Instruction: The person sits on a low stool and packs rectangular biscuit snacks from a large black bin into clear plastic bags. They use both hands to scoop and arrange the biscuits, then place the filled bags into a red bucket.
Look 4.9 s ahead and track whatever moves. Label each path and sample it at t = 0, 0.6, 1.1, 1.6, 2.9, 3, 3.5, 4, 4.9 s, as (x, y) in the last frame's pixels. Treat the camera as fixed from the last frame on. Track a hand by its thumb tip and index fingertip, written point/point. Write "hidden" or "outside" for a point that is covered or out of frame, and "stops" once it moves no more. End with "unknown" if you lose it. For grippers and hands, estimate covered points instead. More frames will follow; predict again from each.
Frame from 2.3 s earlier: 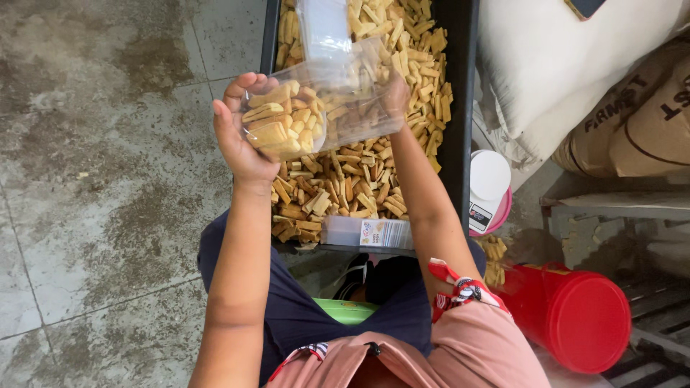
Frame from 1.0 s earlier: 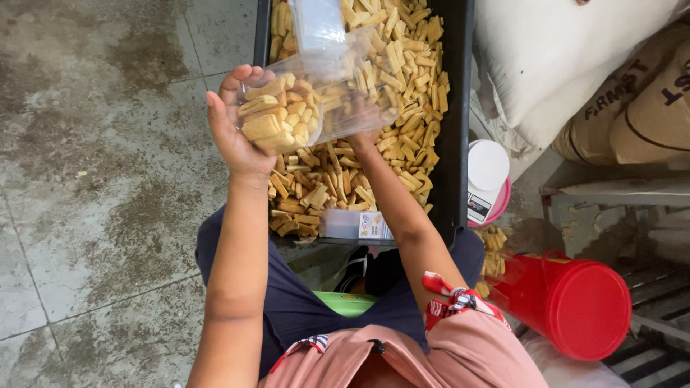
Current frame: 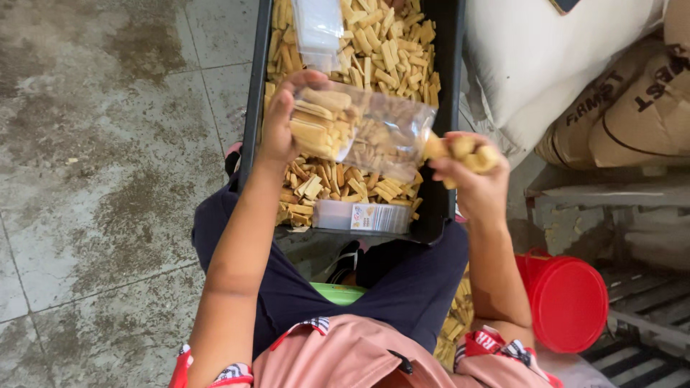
clear plastic bag of biscuits: (354, 127) (367, 163) (369, 161) (370, 164) (367, 163) (371, 163) (369, 168) (363, 168) (360, 151)
handful of biscuits: (466, 154) (382, 186) (386, 185) (395, 183) (357, 163) (359, 164) hidden hidden hidden
left hand: (284, 95)/(317, 81) (322, 131)/(359, 113) (317, 124)/(348, 118) (318, 119)/(351, 109) (315, 109)/(354, 103) (315, 108)/(357, 102) (308, 110)/(364, 104) (325, 133)/(351, 116) (305, 123)/(333, 92)
right hand: (443, 164)/(452, 144) (383, 190)/(367, 163) (379, 189)/(373, 172) (375, 191)/(379, 182) (379, 180)/(379, 158) (382, 177)/(381, 159) (377, 182)/(373, 165) (354, 199)/(358, 181) (387, 157)/(383, 148)

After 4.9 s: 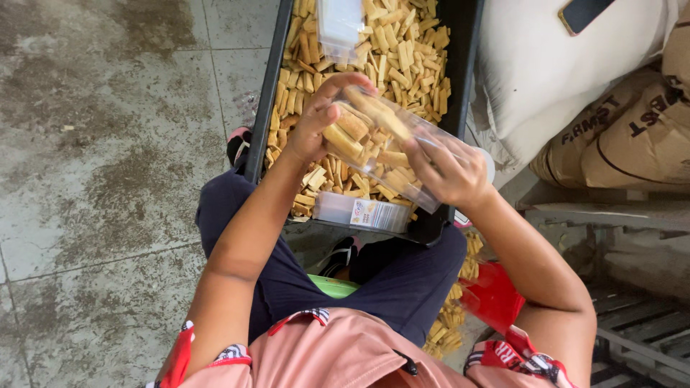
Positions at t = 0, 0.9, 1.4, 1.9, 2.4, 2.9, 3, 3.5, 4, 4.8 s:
clear plastic bag of biscuits: (386, 142) (390, 143) (392, 151) (391, 153) (391, 149) (348, 81) (347, 82) (368, 109) (378, 155) (392, 173)
single rectangular biscuit: hidden hidden hidden hidden hidden hidden hidden (453, 131) (386, 162) hidden
left hand: (337, 111)/(364, 85) (347, 116)/(367, 87) (353, 120)/(371, 98) (355, 124)/(374, 99) (361, 133)/(371, 122) (288, 62)/(300, 53) (292, 64)/(301, 54) (315, 83)/(328, 70) (346, 128)/(371, 102) (334, 101)/(389, 97)
right hand: (411, 150)/(410, 141) (406, 140)/(392, 114) (397, 175)/(399, 130) (412, 155)/(406, 151) (382, 136)/(384, 139) (402, 91)/(397, 89) (393, 97)/(391, 96) (466, 144)/(467, 134) (412, 177)/(400, 161) (403, 171)/(392, 170)

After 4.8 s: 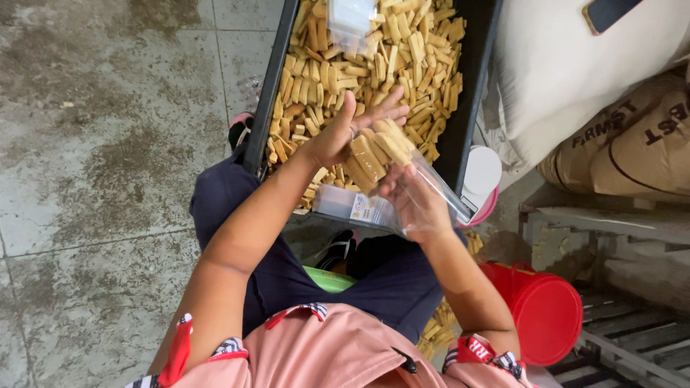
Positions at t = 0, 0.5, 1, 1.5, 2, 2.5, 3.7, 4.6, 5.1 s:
clear plastic bag of biscuits: (401, 170) (400, 183) (383, 115) (351, 68) (343, 56) (345, 58) (350, 63) (352, 66) (354, 68)
handful of biscuits: hidden hidden hidden hidden (376, 102) (380, 124) (356, 150) (350, 157) (397, 131)
left hand: (345, 93)/(402, 90) (387, 134)/(406, 122) (346, 92)/(364, 92) (294, 54)/(322, 51) (288, 43)/(318, 39) (290, 46)/(318, 41) (296, 47)/(324, 43) stops
right hand: (412, 169)/(401, 167) (398, 182)/(393, 194) (487, 117)/(464, 127) (372, 109)/(386, 107) (370, 110)/(372, 99) (375, 113)/(370, 117) (344, 157)/(350, 152) (341, 165)/(348, 154) (383, 135)/(396, 126)

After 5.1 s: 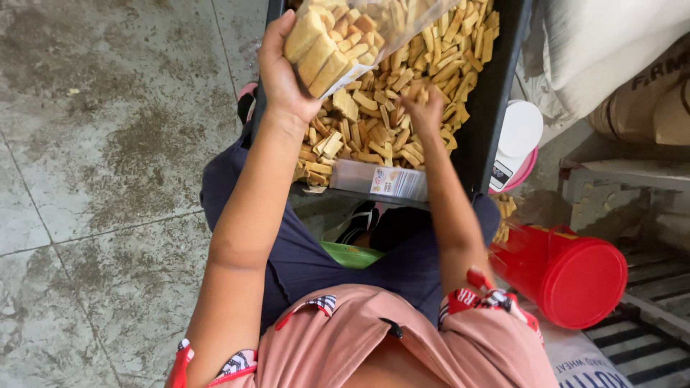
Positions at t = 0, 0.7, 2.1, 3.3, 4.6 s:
clear plastic bag of biscuits: (358, 36) (360, 35) (365, 40) (363, 36) (396, 54)
handful of biscuits: (417, 95) (414, 79) (452, 95) (405, 80) hidden
left hand: (284, 15)/(318, 7) (286, 19)/(322, 11) (293, 20)/(328, 13) (294, 23)/(327, 16) (318, 37)/(361, 33)
right hand: (401, 100)/(417, 87) (403, 79)/(422, 77) (438, 113)/(434, 100) (389, 83)/(413, 85) (383, 48)/(376, 45)

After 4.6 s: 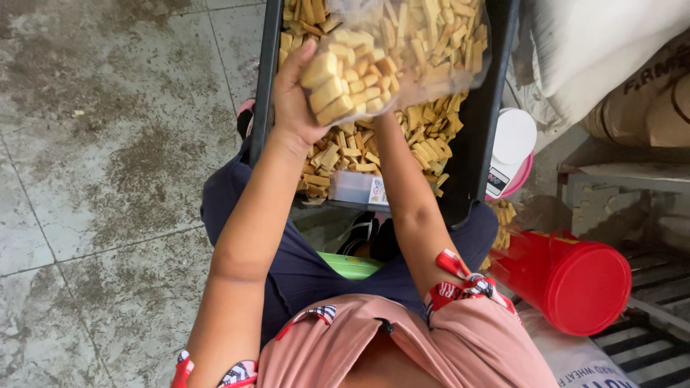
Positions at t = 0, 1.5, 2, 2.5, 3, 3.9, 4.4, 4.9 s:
clear plastic bag of biscuits: (383, 59) (385, 108) (375, 63) (382, 64) stops
handful of biscuits: hidden (385, 116) (358, 66) (366, 59) (369, 59) stops
handful of biscuits: hidden hidden hidden hidden hidden (385, 145) (367, 145) (399, 129)
left hand: (305, 45)/(349, 40) (342, 76)/(383, 87) (300, 44)/(338, 32) (308, 41)/(347, 34) (311, 42)/(345, 35) (310, 40)/(347, 30) stops
right hand: (377, 55)/(369, 52) (442, 117)/(443, 50) (359, 104)/(385, 83) (383, 117)/(386, 109) (364, 131)/(361, 128) (384, 156)/(383, 141) (360, 154)/(368, 145) (392, 124)/(391, 118)

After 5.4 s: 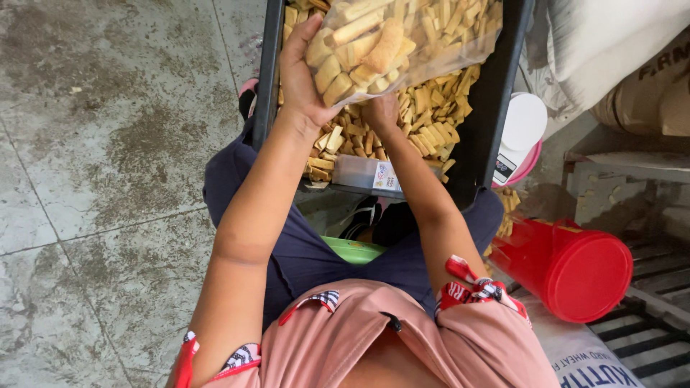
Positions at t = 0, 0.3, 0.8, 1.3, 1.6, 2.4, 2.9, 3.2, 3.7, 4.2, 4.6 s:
clear plastic bag of biscuits: (390, 43) (389, 44) (416, 70) (414, 118) (431, 129) (534, 107) (535, 112) stops
handful of biscuits: (395, 113) (391, 112) (607, 75) (425, 110) (430, 132) hidden hidden hidden hidden hidden hidden
left hand: (311, 19)/(350, 13) (313, 17)/(359, 12) (363, 53)/(403, 56) (379, 73)/(425, 94) (389, 78)/(435, 102) (356, 151)/(355, 114) stops
right hand: (360, 95)/(364, 74) (387, 105)/(383, 89) (549, 102)/(565, 70) (438, 166)/(436, 71) (468, 212)/(476, 190) (541, 134)/(541, 135) (568, 147)/(576, 137) (571, 149)/(589, 136) (589, 136)/(595, 129) (542, 106)/(540, 96) (563, 101)/(565, 106)

